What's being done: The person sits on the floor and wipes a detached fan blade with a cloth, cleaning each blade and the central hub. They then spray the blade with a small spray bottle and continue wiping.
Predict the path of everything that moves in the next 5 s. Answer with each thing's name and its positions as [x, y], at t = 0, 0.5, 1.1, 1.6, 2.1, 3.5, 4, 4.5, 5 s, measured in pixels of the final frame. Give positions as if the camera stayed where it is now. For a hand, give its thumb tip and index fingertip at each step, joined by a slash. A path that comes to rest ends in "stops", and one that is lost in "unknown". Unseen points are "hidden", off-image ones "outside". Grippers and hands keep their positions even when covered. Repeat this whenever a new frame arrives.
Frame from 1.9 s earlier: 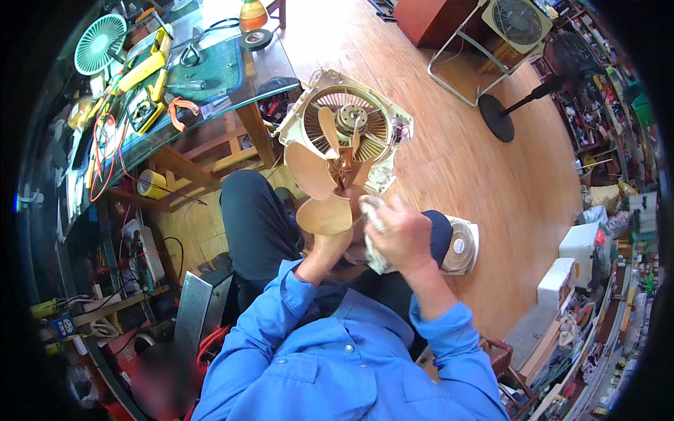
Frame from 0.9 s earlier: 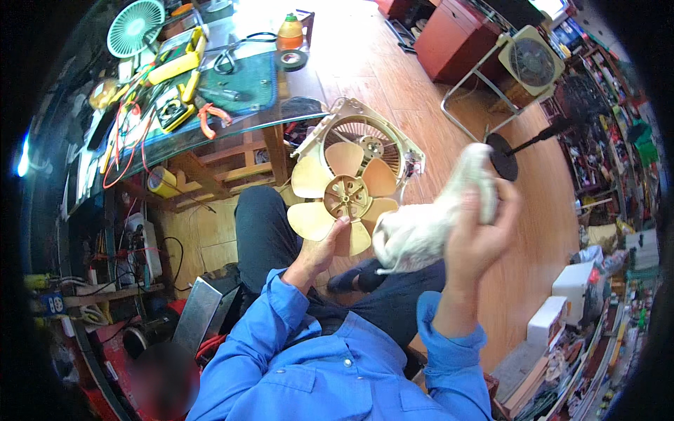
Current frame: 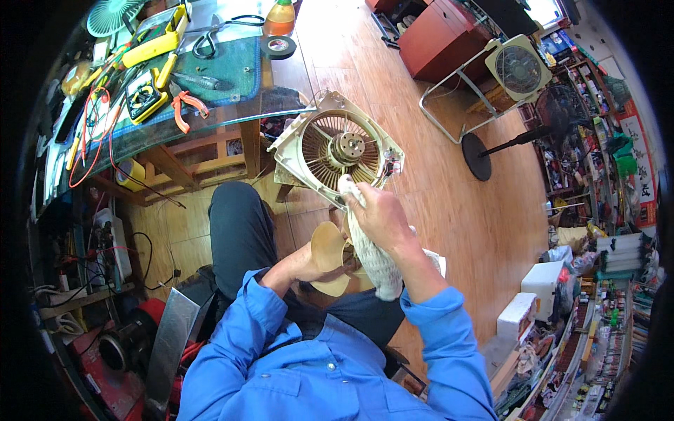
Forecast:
yellowish plastic fan blade: [339, 256] [340, 254] [343, 242] [342, 244] [347, 243] [345, 220] [337, 210] [309, 189] [330, 202]
white cloth: [371, 247] [374, 241] [396, 236] [384, 245] [399, 261] [430, 230] [402, 223] [334, 270] [394, 232]
left hand: [344, 270]/[349, 247] [347, 273]/[352, 224] [346, 261]/[348, 215] [341, 262]/[345, 238] [333, 266]/[339, 240] [341, 239]/[342, 217] [334, 232]/[328, 208] [313, 213]/[310, 199] [327, 222]/[326, 204]
right hand: [348, 196]/[357, 192] [375, 188]/[375, 184] [431, 191]/[427, 189] [393, 200]/[398, 191] [428, 208]/[429, 211] [451, 231]/[464, 204] [411, 223]/[424, 207] [340, 263]/[348, 244] [393, 239]/[408, 221]

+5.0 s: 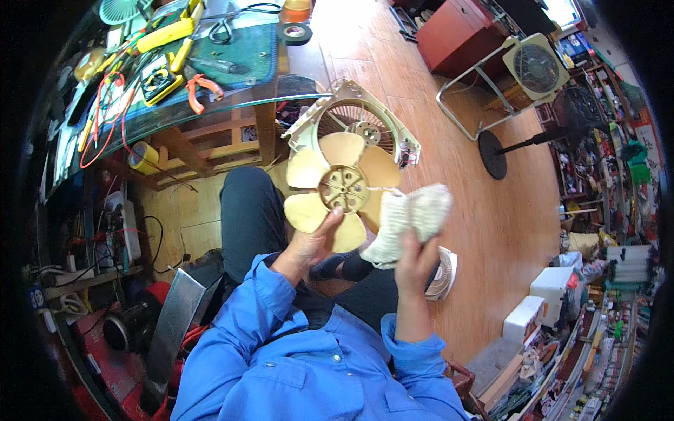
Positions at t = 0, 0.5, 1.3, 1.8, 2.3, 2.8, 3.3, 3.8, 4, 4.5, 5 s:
yellowish plastic fan blade: [343, 189] [415, 192] [389, 200] [367, 196] [351, 192] [353, 196] [334, 184] [338, 185] [340, 186] [334, 183] [343, 186]
white cloth: [406, 223] [376, 246] [360, 273] [368, 263] [377, 210] [383, 221] [409, 251] [365, 206] [371, 216] [405, 237] [369, 232]
left hand: [340, 209]/[340, 192] [348, 218]/[354, 187] [382, 232]/[374, 181] [368, 222]/[365, 179] [359, 218]/[362, 188] [361, 224]/[363, 191] [343, 204]/[331, 168] [354, 212]/[349, 179] [355, 214]/[351, 179] [345, 206]/[334, 171] [351, 216]/[349, 176]
right hand: [406, 230]/[421, 213] [419, 221]/[402, 206] [396, 232]/[377, 222] [396, 230]/[390, 223] [374, 226]/[391, 203] [377, 218]/[389, 210] [429, 237]/[437, 229] [364, 210]/[372, 198] [371, 205]/[381, 198] [419, 225]/[427, 215] [375, 210]/[382, 202]

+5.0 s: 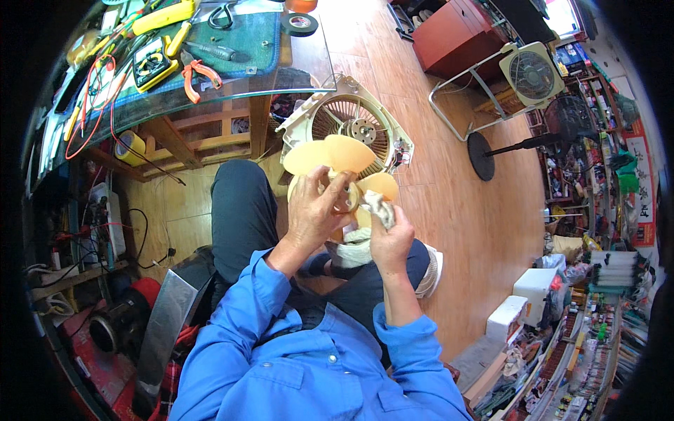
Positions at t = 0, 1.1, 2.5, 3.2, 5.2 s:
yellowish plastic fan blade: [339, 183] [339, 188] [344, 194] [343, 198] [350, 222]
white cloth: [363, 232] [378, 225] [370, 242] [376, 249] [383, 238]
left hand: [345, 214]/[346, 174] [344, 218]/[359, 188] [349, 229]/[367, 200] [356, 233]/[370, 224] [329, 211]/[360, 203]
right hand: [371, 209]/[377, 201] [397, 188]/[400, 186] [381, 213]/[387, 201] [371, 209]/[376, 201] [394, 207]/[398, 186]

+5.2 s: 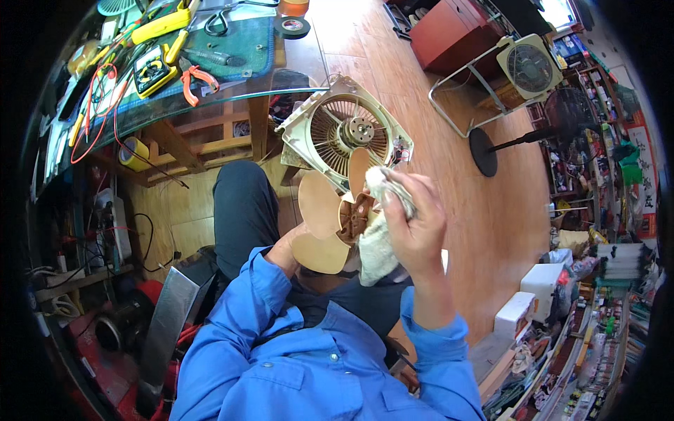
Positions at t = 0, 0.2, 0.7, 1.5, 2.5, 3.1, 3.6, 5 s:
yellowish plastic fan blade: [348, 218] [334, 220] [339, 204] [339, 215] [316, 195] [305, 191] [312, 195] [318, 198]
white cloth: [379, 232] [359, 244] [316, 223] [338, 276] [334, 273] [336, 267] [312, 267] [408, 243]
left hand: [327, 208]/[358, 199] [344, 222]/[359, 194] [321, 186]/[346, 179] [351, 213]/[364, 192] [289, 186]/[329, 184] [276, 181]/[319, 179] [286, 189]/[324, 183] [300, 195]/[328, 194]
right hand: [389, 200]/[392, 180] [355, 208]/[350, 188] [329, 241]/[324, 222] [347, 235]/[347, 222] [352, 258]/[349, 241] [355, 259]/[355, 243] [320, 258]/[315, 240] [461, 227]/[461, 218]

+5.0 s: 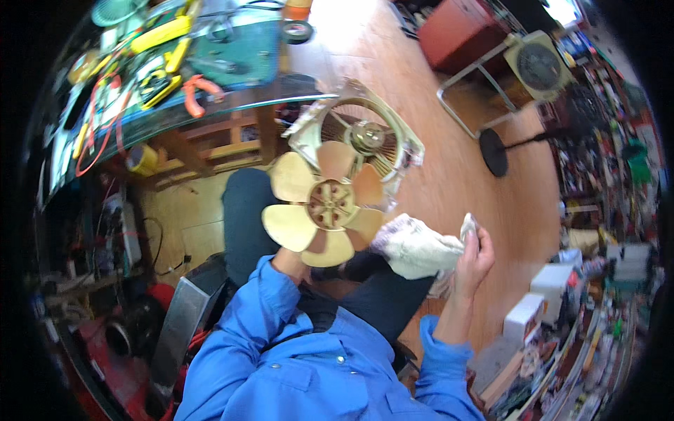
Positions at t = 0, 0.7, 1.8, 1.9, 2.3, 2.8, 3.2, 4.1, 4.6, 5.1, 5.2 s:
yellowish plastic fan blade: [329, 204] [335, 208] [292, 136] [288, 130] [291, 98] [263, 76] [248, 74] [253, 88] [372, 132] [405, 138] [407, 129]
white cloth: [419, 248] [443, 262] hidden hidden hidden hidden hidden hidden hidden hidden hidden
small white spray bottle: hidden hidden hidden hidden outside outside outside hidden [496, 87] [519, 120] [521, 119]
left hand: [310, 201]/[338, 200] [300, 190]/[330, 188] [241, 132]/[281, 106] [236, 125]/[273, 97] [246, 107]/[277, 82] [216, 112]/[245, 85] [205, 111]/[230, 85] [209, 112]/[232, 87] [343, 143]/[364, 122] [386, 147]/[401, 130] [385, 140]/[401, 120]
right hand: [472, 232]/[472, 222] [482, 274]/[485, 271] [433, 31]/[418, 32] outside outside outside outside unknown

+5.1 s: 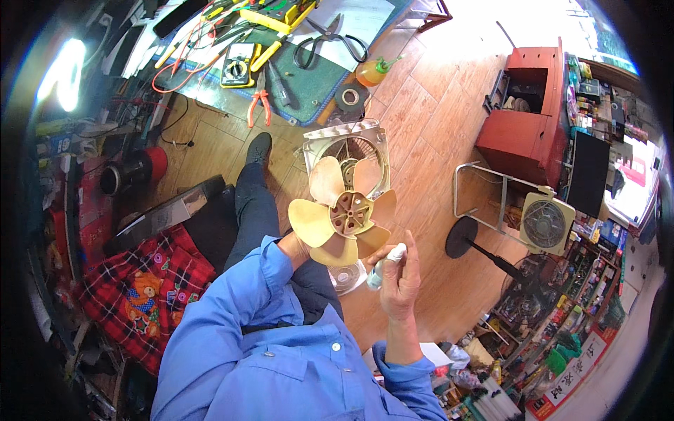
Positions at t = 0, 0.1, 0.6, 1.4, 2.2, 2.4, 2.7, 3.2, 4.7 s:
yellowish plastic fan blade: [349, 213] [350, 212] [353, 212] [342, 201] [358, 205] [355, 209] [352, 214] [333, 202] [369, 211]
small white spray bottle: [385, 267] [387, 268] [402, 268] [353, 297] [364, 256] [377, 246] [388, 229] [401, 239] [410, 272]
left hand: [334, 210]/[352, 205] [333, 209]/[354, 203] [333, 197]/[353, 200] [332, 186]/[347, 181] [350, 193]/[365, 185] [341, 194]/[357, 187] [325, 194]/[346, 191] [307, 186]/[333, 188] [372, 225]/[367, 192]
right hand: [388, 260]/[403, 232] [387, 261]/[405, 235] [393, 261]/[407, 247] [358, 284]/[372, 261] [358, 255]/[365, 232] [369, 245]/[381, 220] [379, 231]/[392, 208] [391, 238]/[410, 217] [397, 266]/[421, 249]

